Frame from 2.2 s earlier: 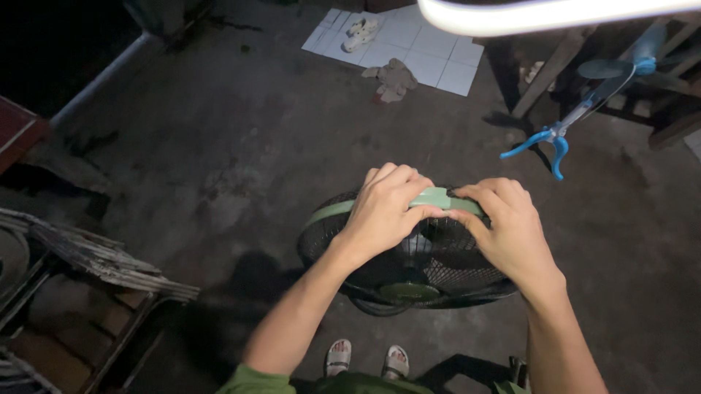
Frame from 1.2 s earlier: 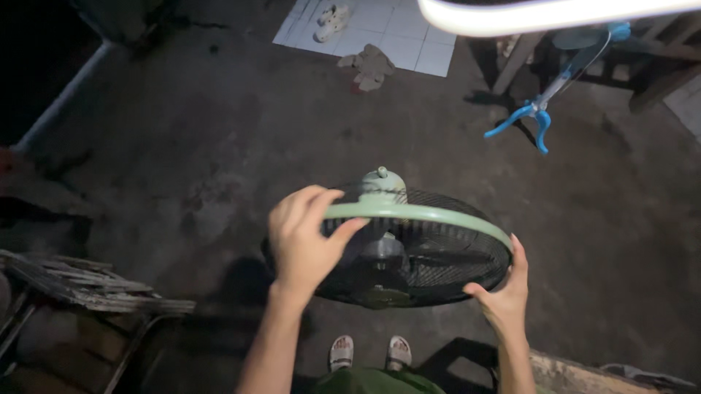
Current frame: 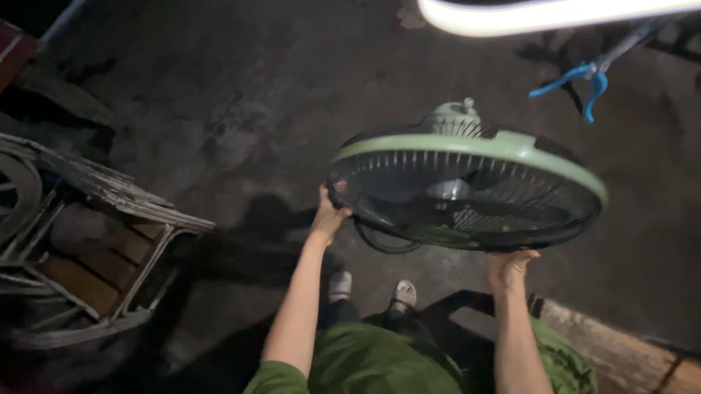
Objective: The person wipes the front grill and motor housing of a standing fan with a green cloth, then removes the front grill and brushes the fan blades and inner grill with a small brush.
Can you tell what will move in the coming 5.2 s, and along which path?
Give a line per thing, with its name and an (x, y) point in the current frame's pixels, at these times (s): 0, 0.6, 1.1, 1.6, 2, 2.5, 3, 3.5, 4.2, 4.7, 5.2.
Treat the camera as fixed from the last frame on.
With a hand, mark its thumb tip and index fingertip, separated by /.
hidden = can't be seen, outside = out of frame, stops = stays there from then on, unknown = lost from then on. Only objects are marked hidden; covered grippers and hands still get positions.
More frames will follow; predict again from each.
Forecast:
round wire front fan grill with green rim: (462, 200) (482, 195) (460, 173) (441, 179) (439, 182) (420, 167) (432, 159) (431, 165) (429, 202) (449, 201) (449, 193)
black standing fan with pale green motor housing: (449, 170) (467, 166) (457, 143) (439, 149) (436, 153) (429, 143) (438, 140) (437, 148) (450, 144) (447, 149) (463, 153)
left hand: (351, 213)/(328, 182) (352, 179)/(362, 182) (381, 127)/(392, 122) (376, 155)/(396, 144) (385, 153)/(397, 147) (444, 121)/(464, 113) (460, 138)/(490, 155) (461, 149)/(490, 162) (484, 109)/(501, 108) (461, 130)/(504, 118) (471, 128)/(509, 102)
right hand: (530, 262)/(513, 218) (369, 234)/(403, 232) (349, 163)/(361, 142) (350, 163)/(366, 161) (348, 167)/(361, 163) (456, 180)/(483, 176) (454, 168)/(497, 165) (456, 177)/(501, 170) (466, 217)/(504, 213) (444, 216)/(480, 200) (485, 201)/(520, 188)

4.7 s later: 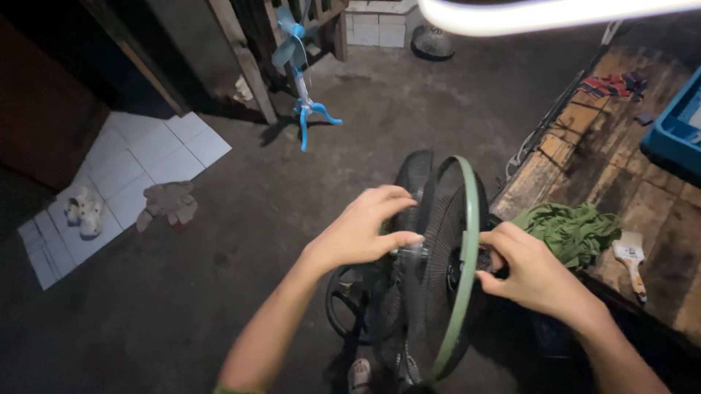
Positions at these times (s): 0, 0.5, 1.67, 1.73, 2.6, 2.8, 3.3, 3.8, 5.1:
round wire front fan grill with green rim: (460, 268) (462, 268) (497, 250) (498, 248) (470, 270) (474, 277) (499, 273) (584, 285) (534, 297)
black standing fan with pale green motor housing: (396, 252) (412, 239) (410, 248) (409, 243) (406, 242) (428, 254) stops
small white paintbrush: (631, 259) (631, 259) (631, 259) (631, 259) (631, 259) (631, 259) (631, 259) (631, 259) (657, 231)
left hand: (416, 242)/(411, 204) (417, 234)/(407, 197) (411, 354)/(376, 349) (408, 352)/(374, 346) (348, 322)/(322, 309) (355, 363)/(328, 357) (387, 384)/(386, 362) (493, 382)/(489, 371) (554, 390)/(521, 378)
right hand: (478, 278)/(468, 242) (477, 240)/(471, 210) (485, 239)/(481, 208) (484, 237)/(483, 207) (459, 258)/(474, 234) (467, 262)/(481, 237) (542, 284)/(549, 253) (692, 289)/(681, 279) (654, 248)/(661, 236)

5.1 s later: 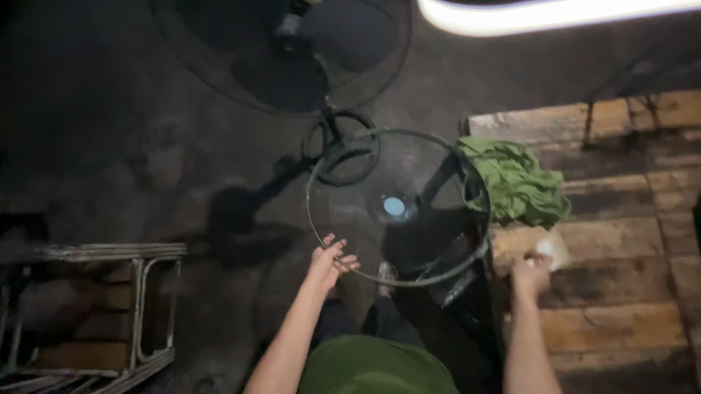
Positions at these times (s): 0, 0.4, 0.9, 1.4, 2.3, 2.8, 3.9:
round wire front fan grill with green rim: (395, 206) (372, 234) (353, 223) (346, 221) (357, 230) (326, 218) (323, 218)
small white paintbrush: (544, 254) (418, 262) (384, 209) (341, 224) (239, 236) (303, 273) (383, 256)
left hand: (338, 251)/(333, 235) (310, 290)/(305, 261) (285, 287)/(280, 252) (279, 279)/(272, 248) (277, 284)/(276, 251) (260, 279)/(252, 247) (269, 280)/(256, 251)
right hand: (515, 251)/(534, 252) (441, 289)/(424, 267) (375, 234)/(376, 234) (354, 247)/(353, 243) (294, 236)/(293, 229) (323, 267)/(315, 266) (390, 243)/(387, 235)

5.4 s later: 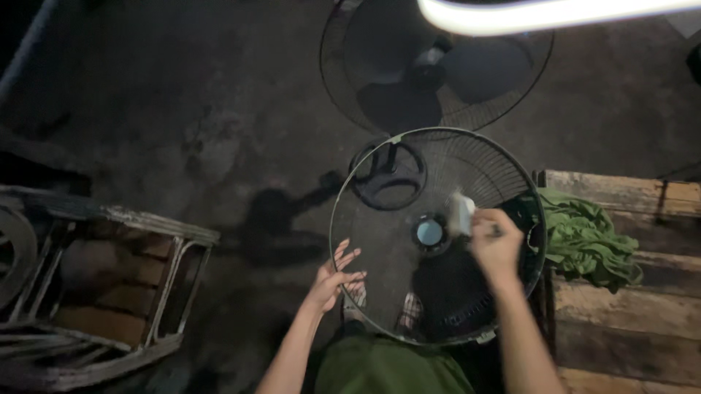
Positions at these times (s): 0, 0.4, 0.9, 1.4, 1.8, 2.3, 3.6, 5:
round wire front fan grill with green rim: (432, 233) (423, 231) (444, 237) (433, 228) (429, 232) (426, 212) (429, 223) (444, 251)
small white paintbrush: (468, 218) (457, 198) (362, 230) (389, 238) (369, 276) (433, 277) (514, 261) (413, 179)
left hand: (349, 275)/(346, 242) (341, 272)/(340, 239) (350, 267)/(353, 233) (345, 261)/(348, 232) (344, 262)/(350, 226) (350, 255)/(348, 222) (348, 262)/(347, 228) (351, 268)/(358, 235)
right hand: (465, 226)/(462, 223) (453, 244)/(445, 241) (400, 234)/(399, 226) (410, 239)/(409, 234) (404, 298)/(392, 296) (421, 276)/(425, 272) (522, 244)/(518, 246) (413, 214)/(410, 214)

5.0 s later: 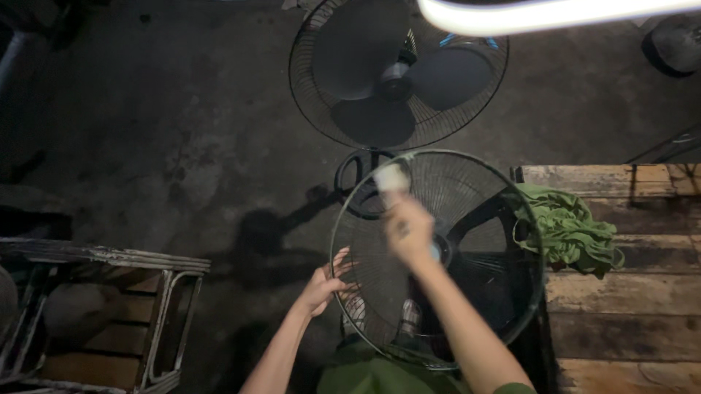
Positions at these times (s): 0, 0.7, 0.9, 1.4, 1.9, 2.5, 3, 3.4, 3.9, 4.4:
round wire front fan grill with green rim: (434, 255) (442, 255) (421, 254) (423, 254) (432, 246) (417, 236) (432, 225) (421, 235) (438, 227) (459, 200)
small white paintbrush: (392, 188) (375, 202) (406, 190) (358, 230) (415, 211) (387, 280) (378, 276) (472, 296) (498, 274) (505, 262)
left hand: (343, 284)/(346, 250) (346, 280)/(353, 245) (334, 281)/(339, 246) (342, 278)/(347, 246) (346, 272)/(347, 240) (343, 276)/(337, 241) (356, 266)/(354, 231) (337, 263)/(340, 228) (342, 225)/(340, 193) (396, 256)/(387, 247)
right hand: (397, 224)/(394, 224) (387, 235)/(386, 239) (429, 213)/(424, 214) (383, 245)/(381, 244) (413, 252)/(412, 247) (404, 296)/(399, 287) (397, 272)/(395, 270) (489, 289)/(489, 285) (537, 264)/(532, 261) (541, 260)/(539, 256)

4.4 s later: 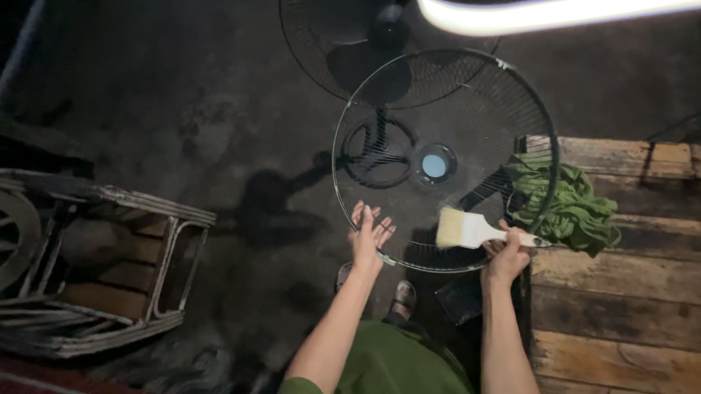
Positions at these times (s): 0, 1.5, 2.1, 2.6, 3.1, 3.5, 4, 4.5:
round wire front fan grill with green rim: (438, 164) (386, 168) (389, 174) (403, 193) (396, 188) (391, 189) (396, 200) (412, 206)
small white paintbrush: (478, 231) (438, 210) (385, 203) (338, 223) (358, 255) (470, 206) (396, 200) (487, 229)
left hand: (367, 211)/(363, 204) (305, 211)/(307, 193) (303, 213)/(308, 195) (320, 209)/(324, 193) (313, 205)/(317, 189) (310, 201)/(315, 186) (308, 198)/(313, 184) (325, 175)/(334, 163)
right hand: (512, 232)/(512, 228) (425, 232)/(418, 234) (389, 233)/(385, 234) (352, 237)/(347, 226) (369, 267)/(365, 260) (455, 227)/(448, 212) (419, 202)/(439, 175) (519, 221)/(513, 209)

